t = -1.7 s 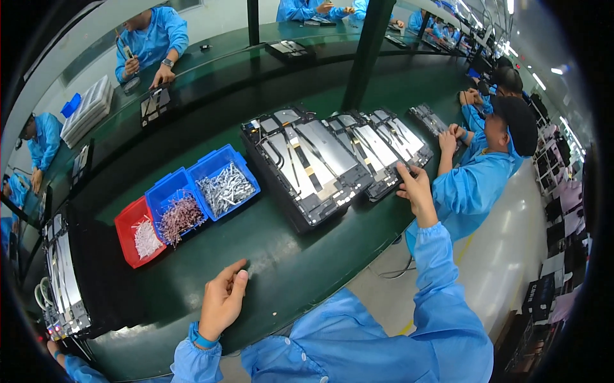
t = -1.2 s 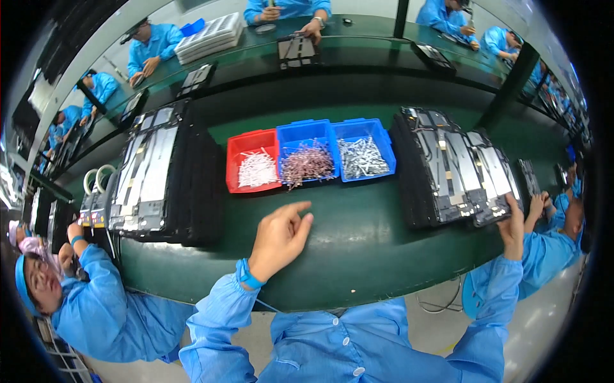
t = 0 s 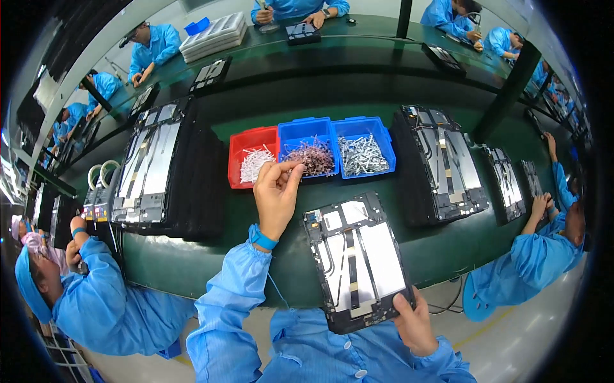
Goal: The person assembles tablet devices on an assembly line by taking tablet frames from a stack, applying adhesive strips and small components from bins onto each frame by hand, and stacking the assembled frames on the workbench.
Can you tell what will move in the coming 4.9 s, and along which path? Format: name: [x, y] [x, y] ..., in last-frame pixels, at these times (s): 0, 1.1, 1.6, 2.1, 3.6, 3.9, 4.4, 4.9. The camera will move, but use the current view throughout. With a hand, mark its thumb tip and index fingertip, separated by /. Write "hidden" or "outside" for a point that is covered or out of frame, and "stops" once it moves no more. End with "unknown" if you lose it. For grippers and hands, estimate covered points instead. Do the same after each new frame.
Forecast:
small pink flex strip: [294, 170] [339, 269] [330, 268] [321, 267] [315, 252] stops
left hand: [299, 167]/[295, 166] [340, 273]/[340, 270] [340, 273]/[339, 271] [317, 268]/[311, 265] [308, 252]/[307, 249] stops
right hand: [404, 292]/[398, 283] [387, 243]/[391, 225] [386, 250]/[394, 233] [328, 284]/[321, 257] [332, 256]/[330, 252] stops

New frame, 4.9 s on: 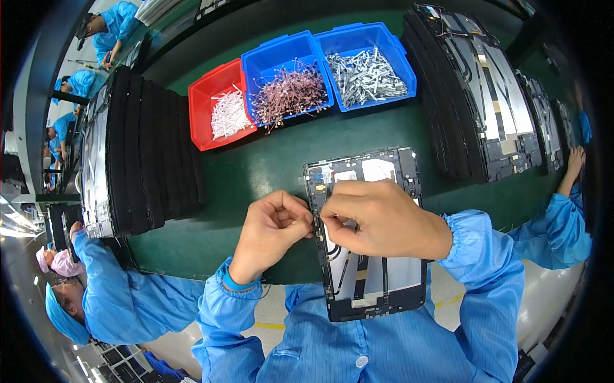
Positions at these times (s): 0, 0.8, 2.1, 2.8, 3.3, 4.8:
tablet frame with silver panel: [367, 235] [369, 239] [370, 256] [371, 252] [370, 252] [332, 175]
small silver button strip: hidden hidden [329, 192] [326, 203] [394, 181] [376, 355]
left hand: [309, 221]/[305, 215] [322, 212]/[314, 205] [323, 193]/[330, 205] [313, 194]/[317, 191] [223, 139]/[221, 129] [332, 203]/[327, 207]
right hand: [335, 225]/[335, 220] [351, 123]/[357, 124] [349, 186]/[338, 177] [341, 207]/[344, 199] [393, 179]/[396, 179] [387, 342]/[397, 327]

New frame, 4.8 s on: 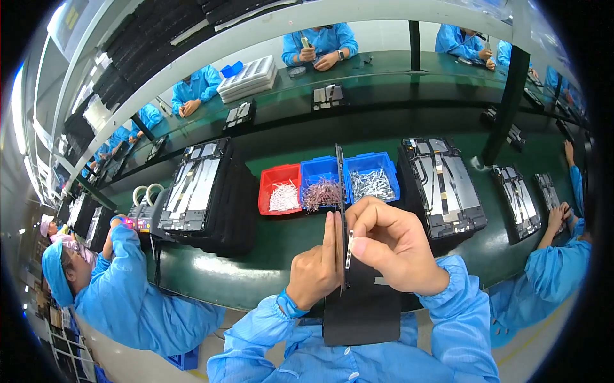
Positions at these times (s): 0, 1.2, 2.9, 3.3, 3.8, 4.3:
tablet frame with silver panel: [342, 220] [346, 221] [384, 284] [369, 292] [467, 202] [461, 182]
left hand: [340, 255]/[337, 255] [338, 252]/[340, 223] [355, 297]/[347, 270] [338, 304]/[322, 277] [337, 219]/[332, 202] [318, 202]/[315, 201]
right hand: [353, 247]/[357, 246] [358, 254]/[368, 253] [419, 279]/[417, 259] [401, 292]/[405, 270] [500, 206]/[500, 190] [483, 171]/[481, 166]

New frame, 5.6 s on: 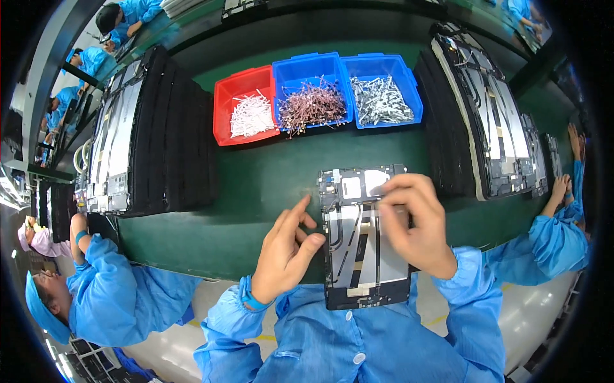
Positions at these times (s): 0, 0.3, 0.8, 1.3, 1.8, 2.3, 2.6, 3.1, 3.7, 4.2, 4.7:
tablet frame with silver panel: [366, 237] [366, 236] [349, 238] [355, 228] [235, 200] [89, 178] [117, 122] [95, 122] [133, 100] [91, 129] [74, 145]
tall stack of tablet frames: [149, 136] [149, 136] [149, 136] [149, 136] [149, 136] [149, 136] [149, 136] [149, 136] [168, 117] [123, 138] [112, 145]
small pink flex strip: [378, 196] [403, 223] [399, 240] [398, 241] [382, 232] [364, 222] [375, 218] [376, 215] [386, 218] [382, 222] [358, 215]
left hand: [324, 236]/[308, 201] [330, 238]/[319, 208] [311, 227]/[309, 199] [315, 244]/[298, 204] [183, 249]/[137, 203] [64, 200]/[61, 180] [86, 127]/[90, 117] [141, 162]/[136, 151] [231, 142]/[219, 121] [179, 147]/[170, 132] [282, 205]/[276, 192]
right hand: [379, 213]/[384, 207] [408, 225]/[406, 223] [400, 247]/[396, 243] [399, 243]/[398, 237] [444, 250]/[442, 239] [375, 221]/[374, 219] [386, 220]/[386, 217] [384, 216]/[384, 215] [394, 207]/[394, 209] [391, 218]/[392, 217] [366, 209]/[367, 207]

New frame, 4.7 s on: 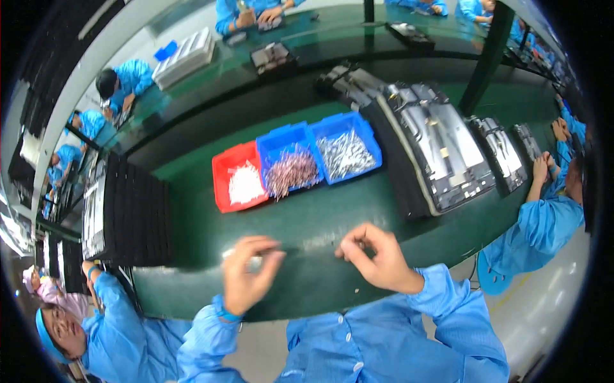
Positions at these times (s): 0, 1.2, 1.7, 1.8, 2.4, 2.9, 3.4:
tablet frame with silver panel: [439, 146] [458, 185] [305, 281] [258, 287] [181, 223] [172, 212] [172, 212]
short stack of tablet frames: [429, 153] [446, 190] [308, 284] [261, 290] [186, 227] [177, 214] [177, 214]
tablet frame with black foam pad: [353, 85] [353, 85] [353, 85] [353, 85] [353, 85] [353, 85] [310, 97]
small pink flex strip: [340, 253] [418, 244] hidden hidden hidden hidden [274, 276]
left hand: [278, 254]/[272, 244] [405, 240]/[409, 240] [254, 339]/[262, 332] [234, 347]/[236, 333] [170, 285]/[171, 277] [165, 283]/[167, 275] [260, 275]/[262, 273]
right hand: [345, 247]/[346, 245] [492, 201]/[472, 196] [361, 289]/[351, 282] [313, 293]/[311, 290] [219, 227]/[226, 237] [254, 112]/[256, 111] [340, 89]/[345, 95]

